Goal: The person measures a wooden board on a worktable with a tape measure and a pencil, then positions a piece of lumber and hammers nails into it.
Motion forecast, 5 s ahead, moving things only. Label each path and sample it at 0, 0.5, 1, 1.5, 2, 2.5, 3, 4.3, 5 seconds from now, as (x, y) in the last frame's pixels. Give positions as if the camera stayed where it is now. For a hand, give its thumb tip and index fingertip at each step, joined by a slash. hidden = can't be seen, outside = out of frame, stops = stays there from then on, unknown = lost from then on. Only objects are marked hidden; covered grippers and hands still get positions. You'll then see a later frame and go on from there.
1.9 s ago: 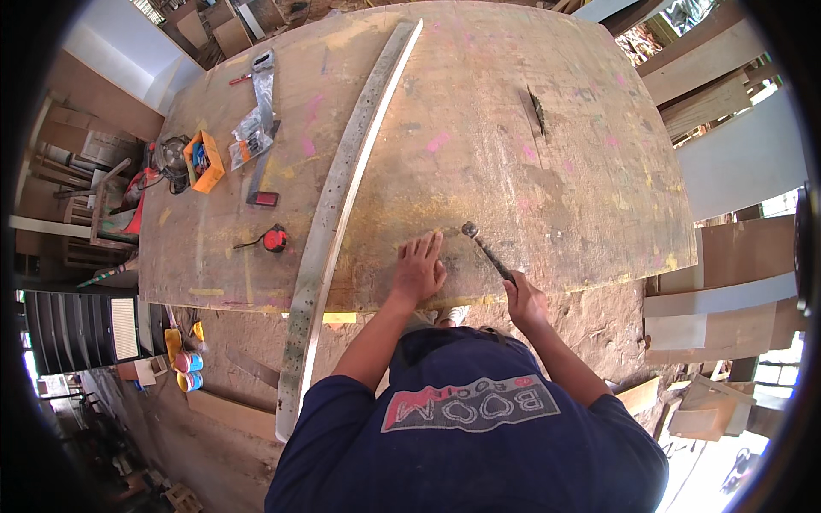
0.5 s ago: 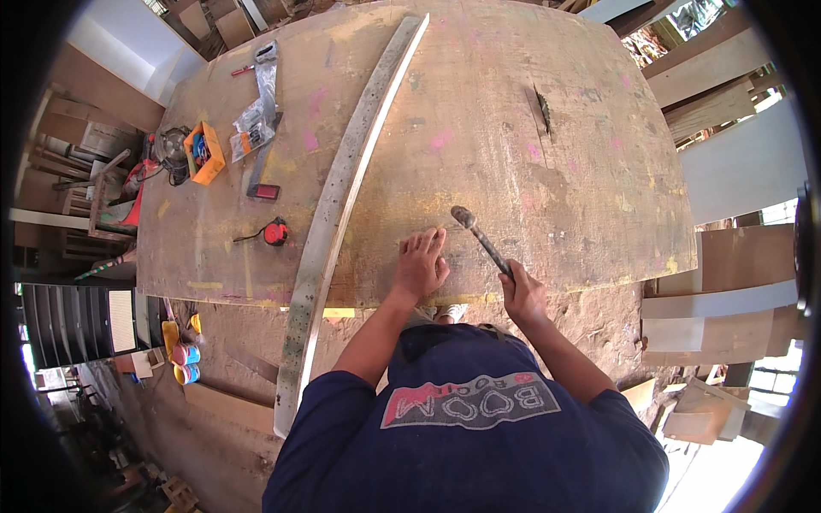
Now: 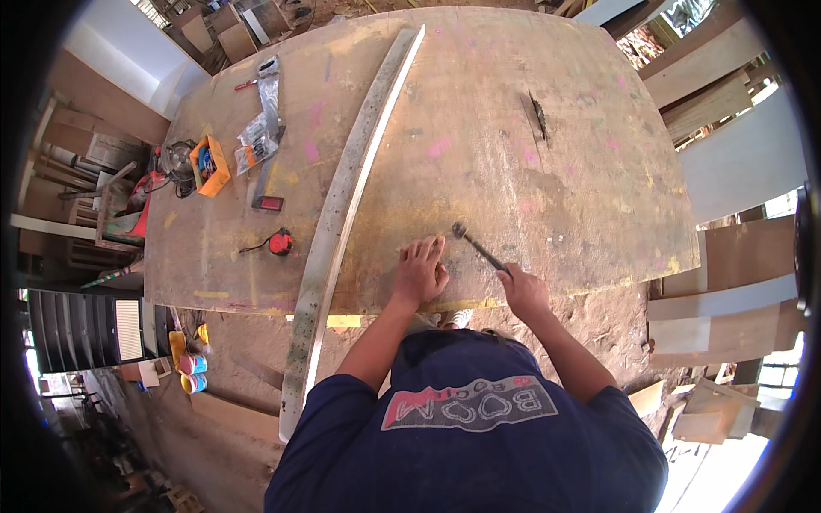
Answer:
claw hammer: (481, 250) (522, 258) (513, 254) (469, 246) (475, 247) (468, 208) (461, 209) (393, 88) (546, 250)
small metal nail: (449, 235) (446, 232) (404, 223) (352, 162) (372, 115) (375, 115) (381, 98) (383, 103) hidden
left hand: (441, 269)/(440, 239) (445, 239)/(446, 233) (400, 225)/(403, 220) (351, 160)/(346, 156) (370, 113)/(368, 113) (376, 112)/(373, 113) (377, 95)/(376, 96) (381, 102)/(380, 99) (362, 108)/(362, 101)
right hand: (500, 274)/(507, 269) (531, 284)/(534, 284) (520, 281)/(522, 283) (478, 273)/(484, 276) (478, 274)/(484, 275) (473, 229)/(479, 230) (463, 233)/(475, 236) (402, 106)/(414, 114) (547, 274)/(555, 270)

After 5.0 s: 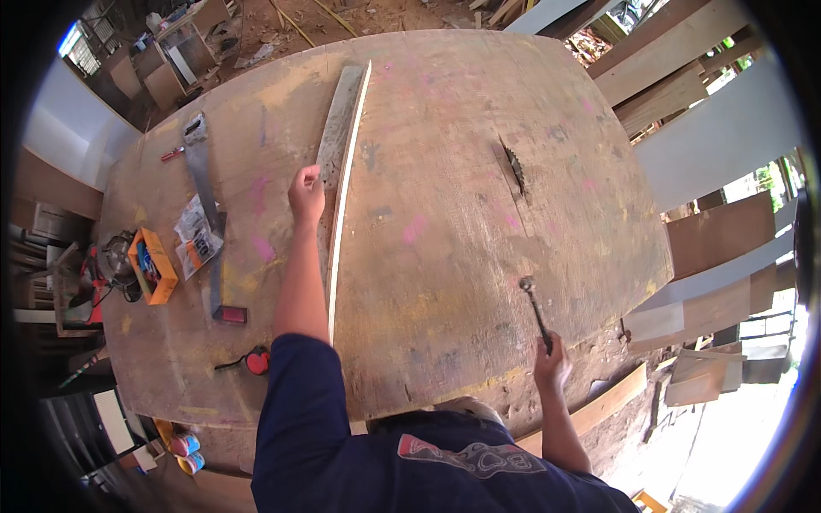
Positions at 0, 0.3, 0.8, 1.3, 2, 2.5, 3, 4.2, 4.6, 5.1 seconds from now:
claw hammer: (538, 314) (581, 317) (578, 279) (573, 360) (616, 329) (607, 277) (604, 288) stops
red tape measure: (258, 362) (258, 362) (258, 362) (258, 362) (258, 362) (258, 362) (264, 343) (615, 207) (596, 188) (595, 182)
long L-shaped wooden fence board: (331, 231) (331, 231) (313, 309) (340, 330) (338, 272) (343, 283) (339, 267) (339, 267) (329, 224) (324, 227)
left hand: (316, 177)/(315, 168) (307, 368)/(295, 362) (332, 465)/(295, 459) (394, 435)/(368, 429) (386, 388)/(365, 381) (382, 384)/(362, 381) (274, 335)/(257, 332) (330, 278)/(325, 280) (348, 323)/(314, 324) (346, 323)/(310, 326)
right hand: (542, 339)/(548, 333) (576, 338)/(585, 332) (573, 296)/(579, 290) (573, 374)/(578, 363) (610, 344)/(616, 334) (597, 297)/(606, 289) (580, 319)/(583, 311) (599, 211)/(602, 206) (581, 191)/(586, 185) (582, 184)/(585, 178)

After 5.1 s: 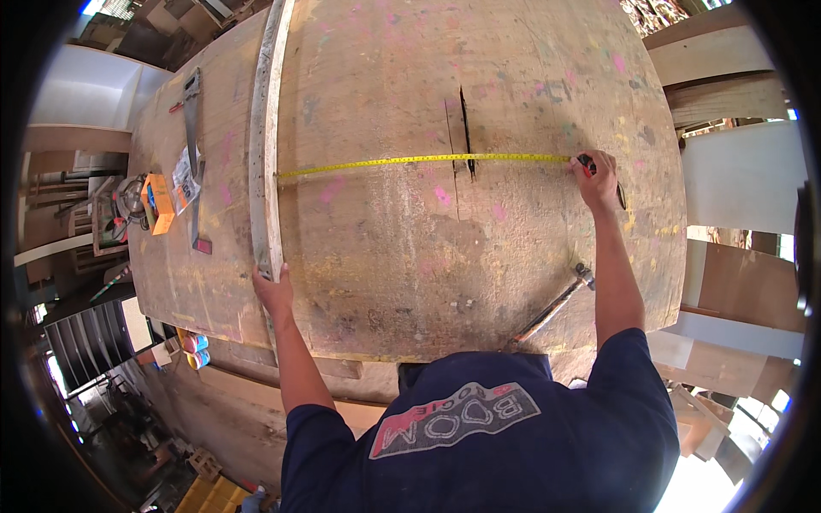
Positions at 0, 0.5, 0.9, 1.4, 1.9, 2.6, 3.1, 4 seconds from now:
red tape measure: (586, 163) (585, 162) (573, 164) (547, 159) (546, 159) stops
long L-shaped wooden fence board: (263, 180) (262, 180) (252, 183) (239, 181) stops
left hand: (284, 264)/(256, 263) (283, 267)/(257, 266) (274, 280)/(248, 282) (257, 268)/(233, 267) (261, 289)/(235, 288) stops
right hand: (577, 160)/(584, 154) (576, 161)/(583, 153) (562, 164)/(570, 157) (539, 159)/(546, 151) (541, 160)/(546, 151) (535, 160)/(541, 151) stops

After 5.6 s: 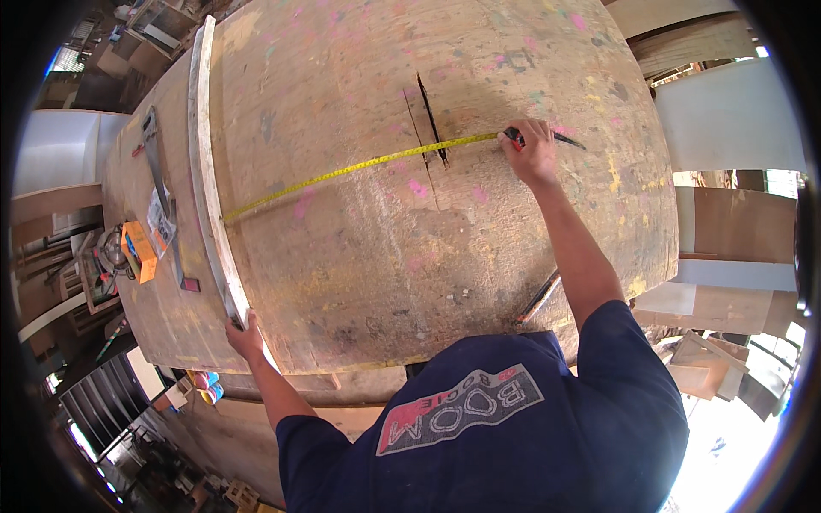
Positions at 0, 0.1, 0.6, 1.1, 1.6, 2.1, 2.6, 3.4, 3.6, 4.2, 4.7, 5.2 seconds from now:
red tape measure: (514, 137) (517, 137) (516, 136) (515, 136) (514, 136) (513, 136) (514, 135) (515, 136) (512, 135) (513, 135) (513, 137) (527, 191)
long L-shaped wooden fence board: (209, 215) (209, 214) (210, 213) (210, 212) (207, 213) (208, 212) (210, 214) (210, 212) (207, 214) (209, 212) (212, 221) (221, 250)
right hand: (506, 137)/(512, 126) (507, 136)/(512, 126) (506, 136)/(512, 126) (505, 136)/(511, 125) (505, 136)/(510, 126) (505, 136)/(510, 125) (506, 135)/(511, 125) (506, 137)/(511, 126) (505, 136)/(510, 126) (504, 135)/(510, 125) (503, 141)/(511, 134) (509, 184)/(518, 187)

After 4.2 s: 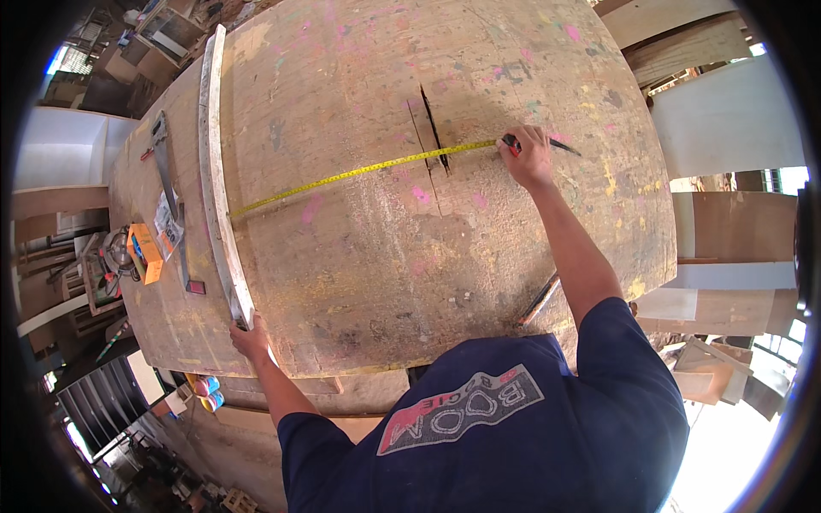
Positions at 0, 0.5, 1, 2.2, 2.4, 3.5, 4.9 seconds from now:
red tape measure: (511, 142) (510, 144) (525, 196) (632, 186) (620, 201) (566, 258) (561, 253)
long L-shaped wooden fence board: (216, 218) (218, 227) (227, 255) (220, 241) (220, 241) (220, 241) (214, 225)
left hand: (256, 315)/(232, 322) (259, 316)/(235, 322) (264, 309)/(240, 318) (249, 247)/(252, 244) (251, 232)/(255, 227) (245, 214)/(245, 213) (250, 313)/(225, 316)
right hand: (502, 143)/(508, 133) (501, 148)/(509, 141) (508, 189)/(516, 192) (617, 192)/(619, 188) (609, 197)/(615, 199) (562, 235)/(561, 240) (560, 228)/(557, 235)

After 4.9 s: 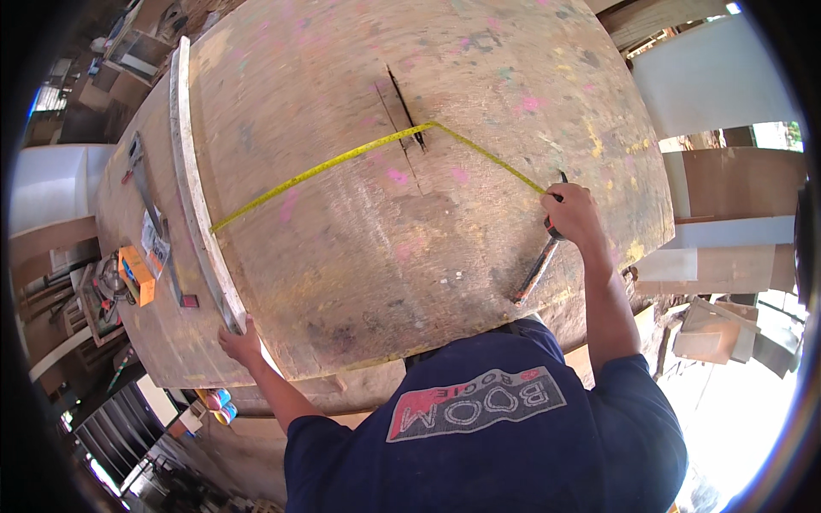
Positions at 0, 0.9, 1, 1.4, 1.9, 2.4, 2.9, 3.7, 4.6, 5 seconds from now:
left hand: (244, 315)/(221, 321) (235, 227)/(239, 216) (233, 229)/(237, 218) (229, 240)/(226, 228) (223, 238)/(222, 228) (220, 232)/(219, 226) (234, 282)/(204, 283) (245, 305)/(224, 313) (267, 200)/(265, 186) (262, 199)/(264, 190)

